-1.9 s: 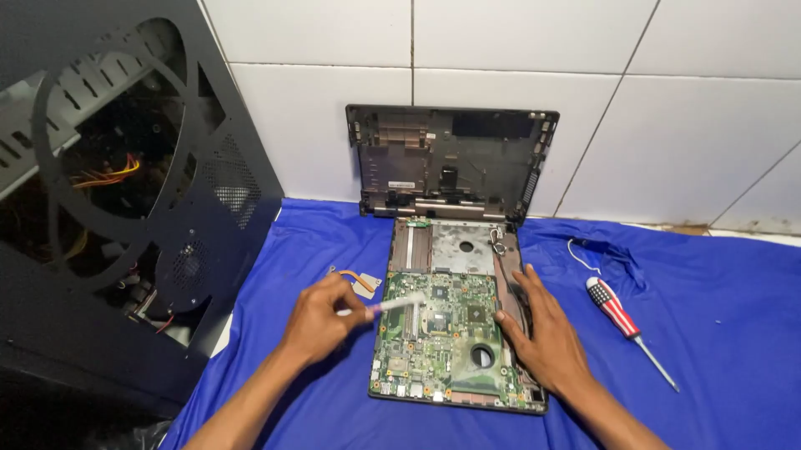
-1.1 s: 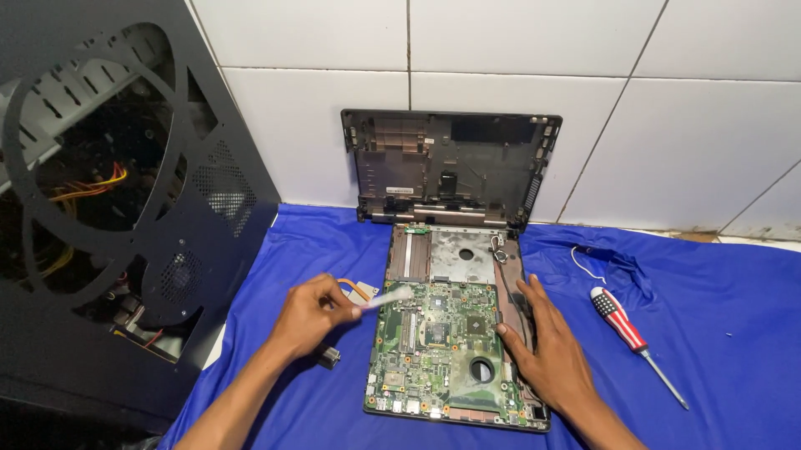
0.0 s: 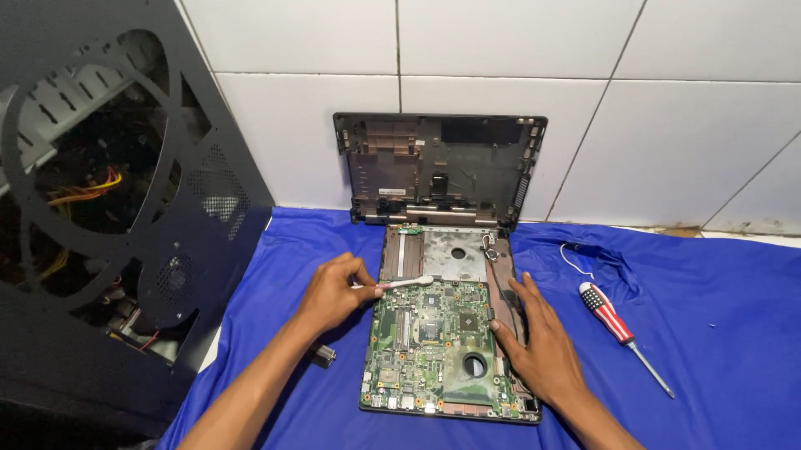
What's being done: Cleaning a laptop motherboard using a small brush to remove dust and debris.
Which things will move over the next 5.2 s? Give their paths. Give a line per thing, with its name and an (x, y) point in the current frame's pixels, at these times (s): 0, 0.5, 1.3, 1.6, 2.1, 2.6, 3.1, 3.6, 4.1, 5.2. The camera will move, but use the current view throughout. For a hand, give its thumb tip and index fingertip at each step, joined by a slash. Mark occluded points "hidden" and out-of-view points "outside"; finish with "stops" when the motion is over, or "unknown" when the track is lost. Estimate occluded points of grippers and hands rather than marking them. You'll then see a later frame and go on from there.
white and pink toothbrush: (392, 285) (414, 286) (453, 303) (460, 305) (465, 311) (384, 319) (358, 334) (360, 305) (346, 297) (348, 347)
left hand: (382, 292)/(366, 291) (411, 292)/(395, 291) (445, 309)/(428, 306) (454, 311)/(440, 309) (448, 308)/(446, 317) (373, 328)/(361, 325) (346, 343)/(333, 338) (353, 319)/(339, 318) (337, 306)/(331, 301) (329, 351)/(336, 351)
right hand: (495, 324)/(509, 282) (491, 322)/(508, 278) (510, 319)/(510, 280) (528, 332)/(509, 292) (528, 330)/(511, 290) (528, 332)/(511, 292) (526, 332)/(511, 292) (526, 331)/(513, 292) (526, 333)/(512, 291) (520, 330)/(510, 292)

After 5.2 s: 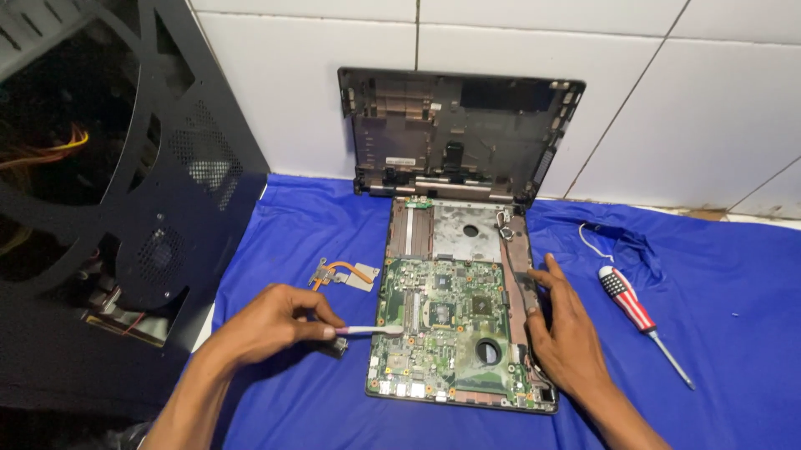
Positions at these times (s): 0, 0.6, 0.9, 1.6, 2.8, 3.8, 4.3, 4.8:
white and pink toothbrush: (354, 330) (372, 332) (374, 344) (365, 345) (353, 363) (404, 342) (413, 349) (370, 337)
left hand: (334, 334)/(342, 333) (359, 339)/(363, 330) (354, 350)/(360, 343) (349, 353)/(353, 346) (335, 367)/(339, 358) (388, 351)/(393, 344) (397, 355)/(404, 349) (355, 343)/(360, 336)

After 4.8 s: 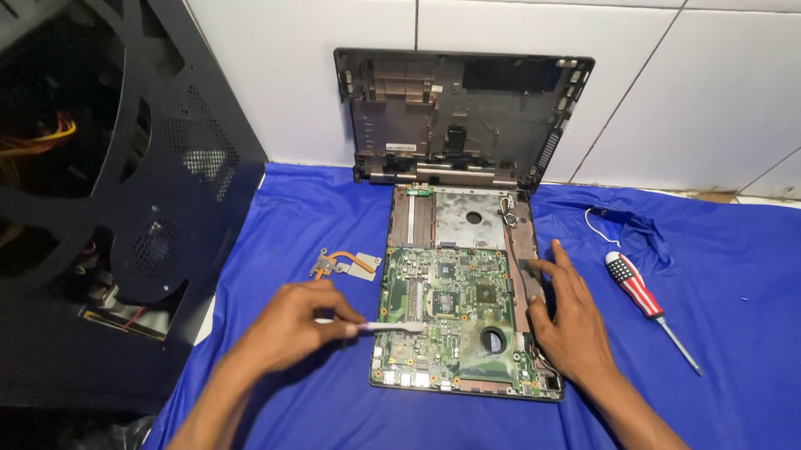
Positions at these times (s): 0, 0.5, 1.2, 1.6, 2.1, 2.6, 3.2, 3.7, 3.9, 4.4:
white and pink toothbrush: (372, 326) (364, 331) (376, 327) (368, 319) (373, 293) (349, 291) (358, 288) (363, 270) (370, 273) (396, 275)
left hand: (356, 332)/(361, 325) (349, 339)/(354, 330) (359, 333)/(360, 326) (351, 323)/(354, 320) (358, 303)/(359, 297) (333, 299)/(337, 293) (346, 299)/(351, 290) (349, 279)/(351, 271) (356, 284)/(360, 273) (384, 285)/(389, 274)

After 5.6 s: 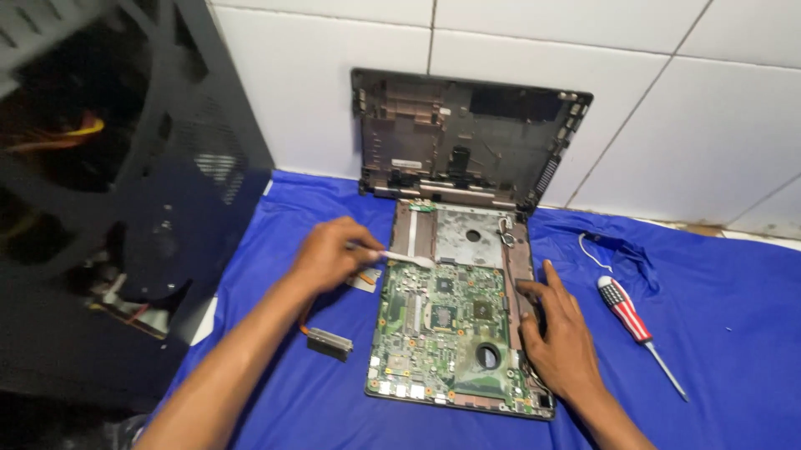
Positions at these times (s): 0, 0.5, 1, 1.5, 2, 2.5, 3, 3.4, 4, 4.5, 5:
white and pink toothbrush: (392, 255) (435, 268) (445, 263) (407, 275) (386, 289) (365, 279) (380, 276) (373, 308) (353, 325) (363, 333) (358, 338)
left hand: (379, 256)/(380, 247) (423, 267)/(424, 264) (431, 259)/(428, 257) (395, 279)/(396, 270) (366, 294)/(372, 284) (353, 282)/(356, 274) (364, 288)/(366, 280) (352, 311)/(357, 309) (338, 326)/(345, 325) (349, 335)/(350, 329) (343, 338)/(345, 337)

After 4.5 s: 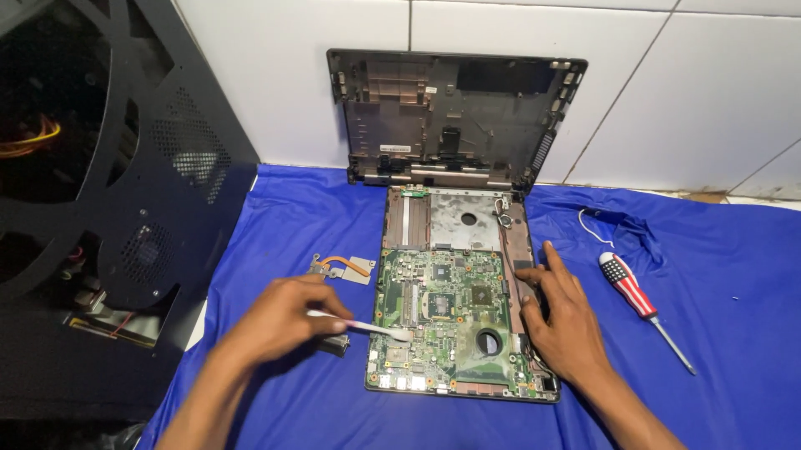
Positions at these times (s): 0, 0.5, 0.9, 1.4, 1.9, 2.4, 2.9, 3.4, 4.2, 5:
white and pink toothbrush: (360, 325) (356, 330) (338, 343) (359, 360) (344, 365) (371, 389) (407, 394) (400, 397) (352, 391) (357, 389)
left hand: (347, 328)/(347, 322) (340, 331)/(342, 329) (320, 343)/(327, 336) (341, 361)/(345, 359) (326, 363)/(331, 356) (347, 385)/(351, 385) (386, 395)/(388, 389) (378, 398)/(385, 394) (334, 395)/(333, 387) (338, 394)/(337, 385)

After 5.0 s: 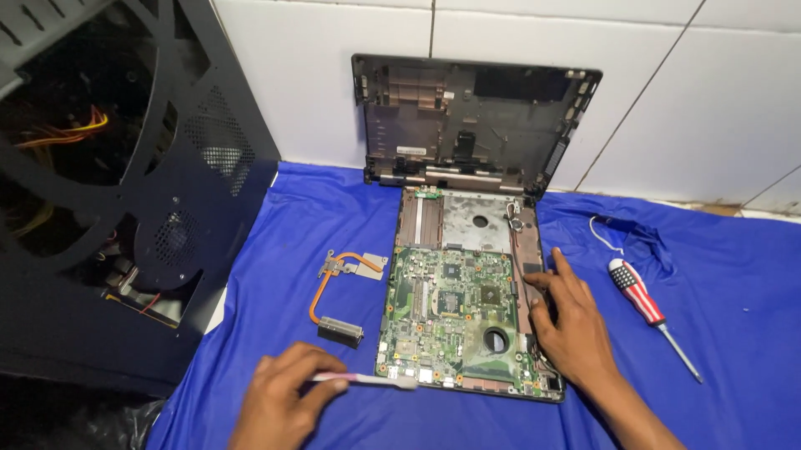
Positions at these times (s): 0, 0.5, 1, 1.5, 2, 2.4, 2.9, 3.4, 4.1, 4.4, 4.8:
white and pink toothbrush: (364, 379) (341, 373) (358, 380) (426, 319) (472, 309) (470, 321) (494, 335) (515, 335) (511, 340) (522, 338) (523, 337)
left hand: (347, 383)/(346, 374) (324, 380)/(327, 374) (344, 386)/(346, 380) (402, 331)/(416, 328) (480, 326)/(499, 315) (455, 346)/(463, 329) (421, 345)/(432, 315) (409, 331)/(415, 303) (337, 300)/(336, 263) (322, 304)/(337, 270) (325, 304)/(340, 280)
right hand: (539, 305)/(527, 281) (539, 305)/(527, 281) (540, 305)/(526, 281) (538, 304)/(528, 282) (509, 354)/(516, 308) (516, 341)/(507, 315) (511, 325)/(533, 334) (544, 314)/(566, 338) (538, 317)/(557, 340) (550, 314)/(573, 341) (550, 314)/(572, 340)

